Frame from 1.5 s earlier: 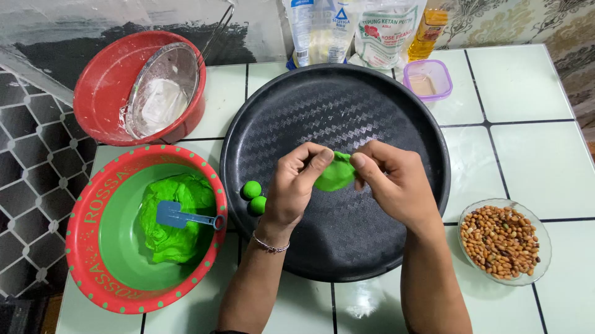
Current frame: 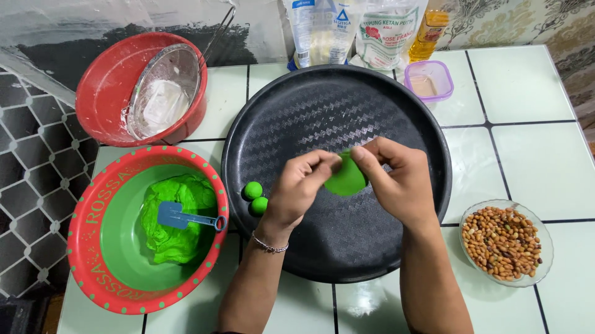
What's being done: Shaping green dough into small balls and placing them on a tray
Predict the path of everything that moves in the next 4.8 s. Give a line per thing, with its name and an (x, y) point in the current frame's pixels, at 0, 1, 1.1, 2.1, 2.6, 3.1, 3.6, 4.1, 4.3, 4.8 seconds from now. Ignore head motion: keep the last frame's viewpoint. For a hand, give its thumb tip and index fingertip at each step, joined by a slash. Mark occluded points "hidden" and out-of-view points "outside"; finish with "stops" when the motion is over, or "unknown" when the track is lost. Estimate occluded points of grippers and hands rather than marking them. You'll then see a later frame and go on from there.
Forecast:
flattened green dough piece: (345, 174) (339, 176) (346, 172) (338, 175) (337, 169) (341, 163) (331, 169) (340, 167) (344, 164) (345, 166)
left hand: (334, 159)/(346, 161) (326, 154)/(340, 161) (334, 156)/(347, 159) (338, 160)/(342, 165) (320, 148)/(329, 149) (336, 155)/(339, 148) (325, 152)/(331, 147) (324, 151)/(323, 133) (334, 158)/(340, 149) (327, 155)/(336, 148)
right hand: (356, 151)/(357, 166) (350, 153)/(347, 156) (358, 148)/(352, 151) (348, 156)/(341, 148) (344, 161)/(339, 157) (357, 152)/(347, 140) (353, 151)/(337, 146) (347, 155)/(341, 149) (354, 153)/(345, 147) (352, 153)/(350, 146)

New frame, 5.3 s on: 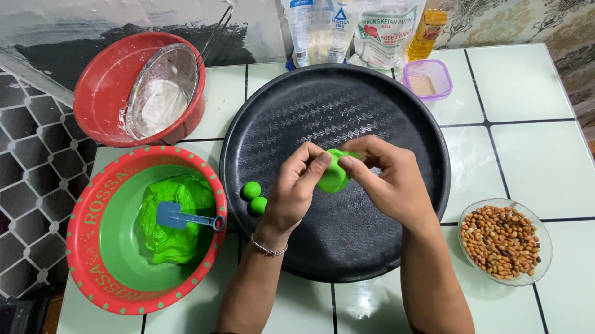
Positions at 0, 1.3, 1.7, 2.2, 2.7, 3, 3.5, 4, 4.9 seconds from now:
flattened green dough piece: (334, 172) (331, 177) (331, 175) (331, 176) (335, 177) (341, 176) (346, 165) (348, 175) (346, 170)
left hand: (325, 157)/(331, 166) (326, 155)/(332, 165) (330, 158)/(334, 166) (328, 158)/(335, 170) (324, 157)/(332, 160) (331, 160)/(339, 162) (328, 160)/(342, 151) (336, 165)/(339, 167) (338, 165)/(342, 162)
right hand: (343, 157)/(338, 150) (343, 164)/(346, 174) (348, 158)/(338, 153) (348, 162)/(337, 141) (347, 161)/(340, 156) (354, 160)/(343, 142) (354, 155)/(342, 139) (353, 157)/(337, 150) (357, 146)/(348, 153)

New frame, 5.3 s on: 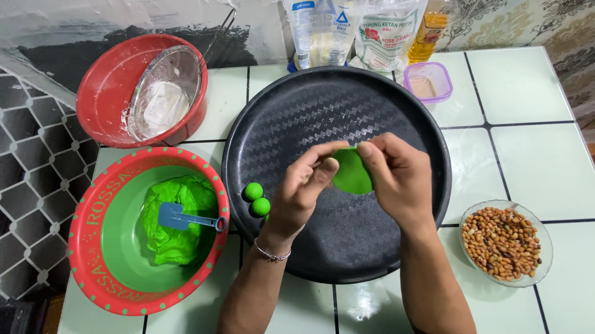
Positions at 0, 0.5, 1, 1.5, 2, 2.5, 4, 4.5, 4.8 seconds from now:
flattened green dough piece: (352, 171) (355, 165) (333, 180) (334, 168) (332, 166) (329, 173) (337, 168) stops
left hand: (334, 163)/(349, 150) (341, 164)/(350, 158) (329, 158)/(335, 162) (318, 144)/(334, 146) (324, 150)/(330, 153) (318, 150)/(329, 149) (329, 157)/(324, 138) (339, 168)/(338, 155) (329, 158)/(331, 140)
right hand: (365, 143)/(362, 158) (373, 138)/(367, 146) (344, 163)/(340, 161) (345, 154)/(342, 149) (350, 148)/(342, 148) (340, 158)/(337, 160) (354, 150)/(343, 148) (349, 152)/(343, 148) (347, 156)/(340, 153)

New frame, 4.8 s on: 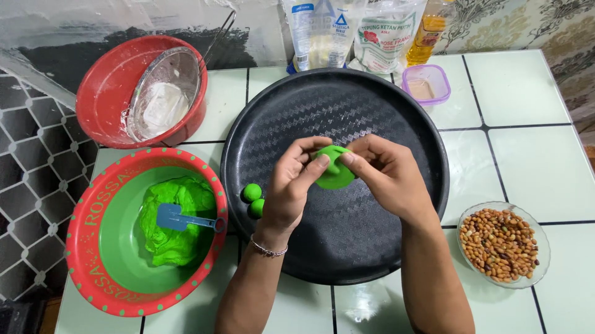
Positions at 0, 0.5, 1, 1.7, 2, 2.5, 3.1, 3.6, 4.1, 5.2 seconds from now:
flattened green dough piece: (334, 167) (333, 175) (334, 175) (331, 184) (335, 176) (325, 174) (330, 176) (331, 185) (329, 180) (335, 186)
left hand: (327, 159)/(329, 141) (334, 167)/(326, 134) (321, 150)/(332, 149) (327, 163)/(330, 170) (327, 166)/(326, 161) (329, 172)/(321, 166) (318, 158)/(326, 160) (328, 167)/(331, 171) (322, 164)/(324, 161) (325, 169)/(324, 149)
right hand: (344, 157)/(338, 154) (343, 157)/(335, 156) (340, 163)/(333, 164) (338, 165)/(331, 169) (342, 159)/(336, 161) (333, 165)/(324, 161) (340, 164)/(336, 168) (347, 169)/(335, 166) (338, 175)/(332, 168) (349, 170)/(345, 165)

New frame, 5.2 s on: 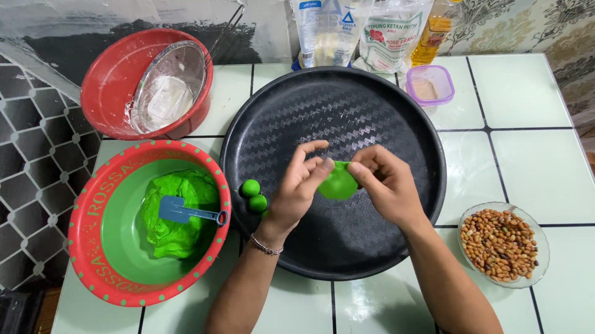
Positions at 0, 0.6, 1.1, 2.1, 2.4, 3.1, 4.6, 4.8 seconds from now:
left hand: (329, 164)/(328, 144) (341, 170)/(345, 172) (339, 169)/(345, 166) (343, 172)/(344, 162) (340, 168)/(343, 163) (340, 174)/(343, 175) (333, 166)/(337, 169) (334, 167)/(343, 167)
right hand: (353, 166)/(349, 161) (359, 165)/(349, 158) (354, 169)/(348, 176) (357, 166)/(351, 165) (357, 166)/(349, 168) (354, 174)/(343, 169) (349, 172)/(340, 166) (353, 170)/(345, 170)

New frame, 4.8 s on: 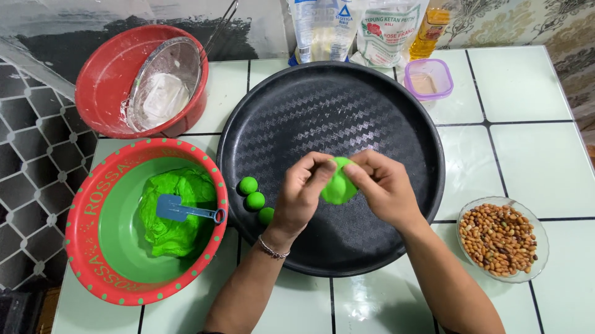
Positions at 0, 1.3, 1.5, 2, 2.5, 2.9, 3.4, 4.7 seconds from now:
flattened green dough piece: (338, 181) (345, 169) (344, 170) (351, 165) (344, 182) (349, 176) (338, 185) (341, 183)
left hand: (330, 163)/(340, 164) (332, 164)/(329, 144) (330, 164)/(328, 142) (336, 165)/(344, 169) (339, 170)/(342, 166) (334, 169)/(340, 171) (338, 169)/(342, 175) (340, 171)/(345, 171)
right hand: (350, 167)/(342, 167) (356, 164)/(346, 162) (350, 167)/(343, 161) (360, 166)/(351, 154) (350, 172)/(342, 166) (359, 163)/(349, 164) (350, 173)/(345, 170) (360, 167)/(347, 160)

